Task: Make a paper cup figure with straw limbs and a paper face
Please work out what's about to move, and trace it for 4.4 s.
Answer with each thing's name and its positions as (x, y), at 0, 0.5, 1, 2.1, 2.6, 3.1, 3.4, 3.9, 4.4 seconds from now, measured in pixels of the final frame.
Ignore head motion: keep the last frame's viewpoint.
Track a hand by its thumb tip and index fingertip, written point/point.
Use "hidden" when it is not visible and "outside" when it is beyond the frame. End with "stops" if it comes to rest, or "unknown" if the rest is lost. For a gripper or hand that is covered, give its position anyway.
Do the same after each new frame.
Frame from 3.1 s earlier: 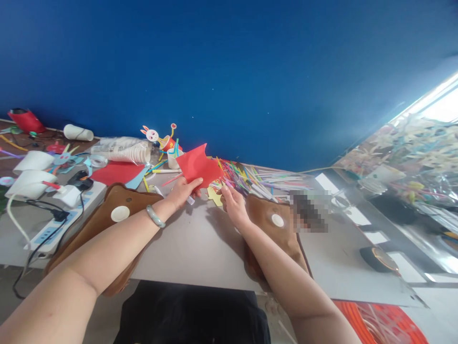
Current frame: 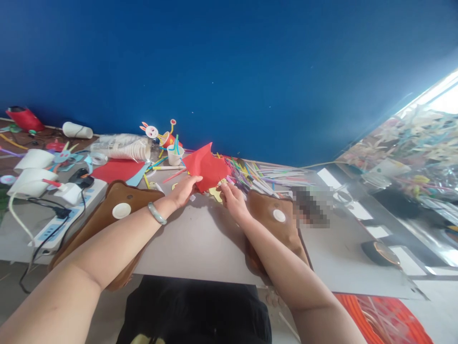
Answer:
red paper sheet: hidden (207, 168) (207, 168) (212, 178) (214, 178) (213, 177) (216, 185) (219, 200) (212, 210)
small black scissors: (223, 185) (223, 185) (232, 180) (233, 182) (237, 181) (235, 182) (237, 181) (240, 182) (230, 189)
right hand: (222, 180)/(219, 192) (222, 180)/(219, 193) (222, 182)/(224, 188) (222, 187)/(222, 180) (227, 183)/(225, 180) (226, 184)/(226, 180) (229, 181)/(230, 183) (227, 183)/(233, 188) (217, 190)/(222, 195)

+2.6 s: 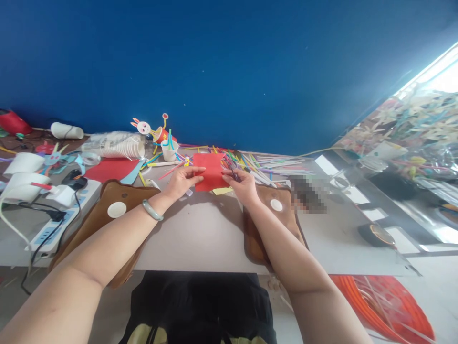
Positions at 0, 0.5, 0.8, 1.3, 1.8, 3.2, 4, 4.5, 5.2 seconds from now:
red paper sheet: (210, 171) (209, 171) (213, 178) (216, 193) (209, 203) (214, 183) (208, 177) (207, 171) (211, 169)
small black scissors: (233, 173) (232, 174) (233, 173) (236, 174) (226, 181) (237, 168) (231, 174) (222, 175) (213, 186)
left hand: (205, 177)/(205, 171) (202, 177)/(204, 171) (203, 175)/(203, 176) (211, 187)/(208, 192) (215, 193)/(209, 200) (212, 184)/(209, 184) (205, 173)/(203, 177) (206, 174)/(207, 180) (205, 172)/(209, 182)
right hand: (223, 175)/(222, 173) (223, 176)/(223, 173) (225, 174)/(226, 176) (223, 175)/(229, 180) (213, 183)/(219, 188) (228, 168)/(233, 176) (223, 176)/(227, 181) (221, 172)/(219, 185) (213, 176)/(211, 190)

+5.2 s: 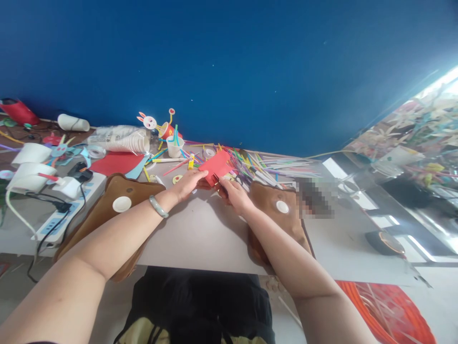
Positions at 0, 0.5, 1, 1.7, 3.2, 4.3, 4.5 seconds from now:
small black scissors: (218, 184) (220, 185) (220, 186) (221, 187) (221, 189) (239, 173) (239, 172)
left hand: (211, 170)/(214, 180) (212, 173)/(213, 182) (214, 177)/(210, 186) (215, 177)/(216, 187) (218, 187)/(215, 196) (202, 169)/(204, 164) (201, 171)/(208, 164)
right hand: (218, 174)/(216, 189) (220, 173)/(218, 188) (222, 171)/(218, 188) (220, 171)/(220, 188) (219, 172)/(222, 190) (227, 178)/(232, 182) (231, 166)/(233, 175)

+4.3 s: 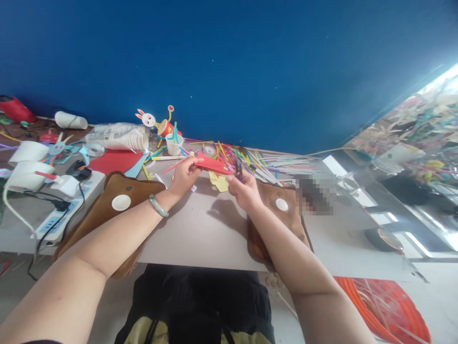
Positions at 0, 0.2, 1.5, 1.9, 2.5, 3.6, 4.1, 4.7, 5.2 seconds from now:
red paper sheet: (212, 164) (214, 168) (221, 170) (210, 167) (214, 164) (217, 166) stops
small black scissors: (238, 171) (239, 169) (239, 170) (231, 174) (218, 181) stops
left hand: (202, 167)/(203, 162) (200, 169)/(207, 162) (214, 175)/(212, 179) (208, 168)/(208, 169) (210, 170)/(212, 173) (213, 176)/(213, 180) (213, 176)/(213, 181) (213, 176)/(213, 184) (213, 177)/(212, 187)
right hand: (226, 176)/(232, 180) (231, 164)/(232, 172) (232, 168)/(232, 174) unknown

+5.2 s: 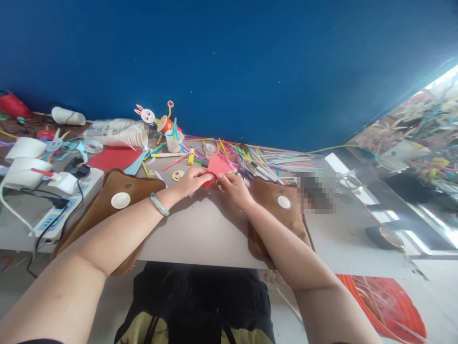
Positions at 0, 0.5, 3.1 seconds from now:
clear glass jar: (349, 183) (349, 183) (379, 175)
left hand: (214, 175)/(213, 185) (214, 177)/(215, 185) (203, 169)/(200, 176)
right hand: (216, 171)/(222, 186) (216, 172)/(219, 187) (348, 174)/(391, 176)

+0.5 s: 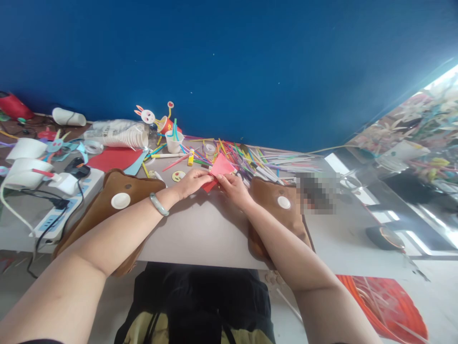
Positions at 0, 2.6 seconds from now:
clear glass jar: (349, 183) (379, 175)
left hand: (214, 177)/(214, 185) (203, 169)/(200, 176)
right hand: (216, 172)/(219, 187) (348, 175)/(391, 176)

